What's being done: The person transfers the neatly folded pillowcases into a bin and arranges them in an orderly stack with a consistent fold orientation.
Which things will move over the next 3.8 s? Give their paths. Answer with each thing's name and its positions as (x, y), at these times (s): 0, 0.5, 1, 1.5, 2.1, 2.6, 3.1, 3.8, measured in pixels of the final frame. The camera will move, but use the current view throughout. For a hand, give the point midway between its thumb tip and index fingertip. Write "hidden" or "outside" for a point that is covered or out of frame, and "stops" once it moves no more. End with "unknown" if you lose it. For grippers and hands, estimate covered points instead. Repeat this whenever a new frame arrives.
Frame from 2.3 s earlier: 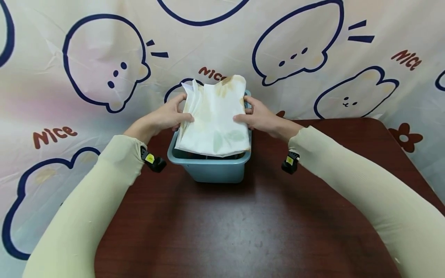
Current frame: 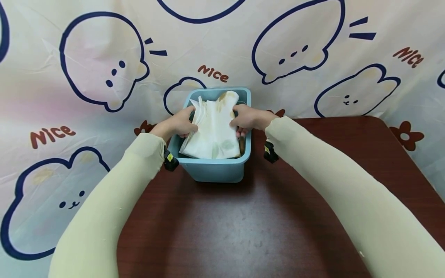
folded white floral pillowcase: (212, 129) (213, 132) (216, 135) stops
left hand: (193, 119) (196, 123) (197, 126) (196, 122) (198, 123) (201, 126) (206, 128) (205, 135)
right hand: (225, 118) (224, 117) (220, 118) (220, 118) (219, 119) (220, 121) (224, 123) (237, 130)

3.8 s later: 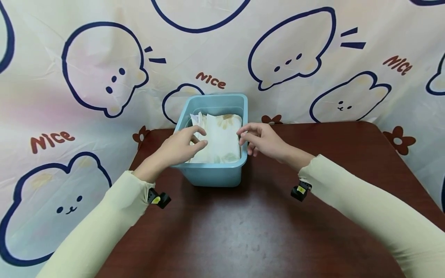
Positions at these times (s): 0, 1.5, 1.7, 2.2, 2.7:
left hand: (203, 139) (194, 152) (194, 153) (189, 152) (177, 150)
right hand: (234, 135) (269, 149) (274, 150) (283, 155) (296, 156)

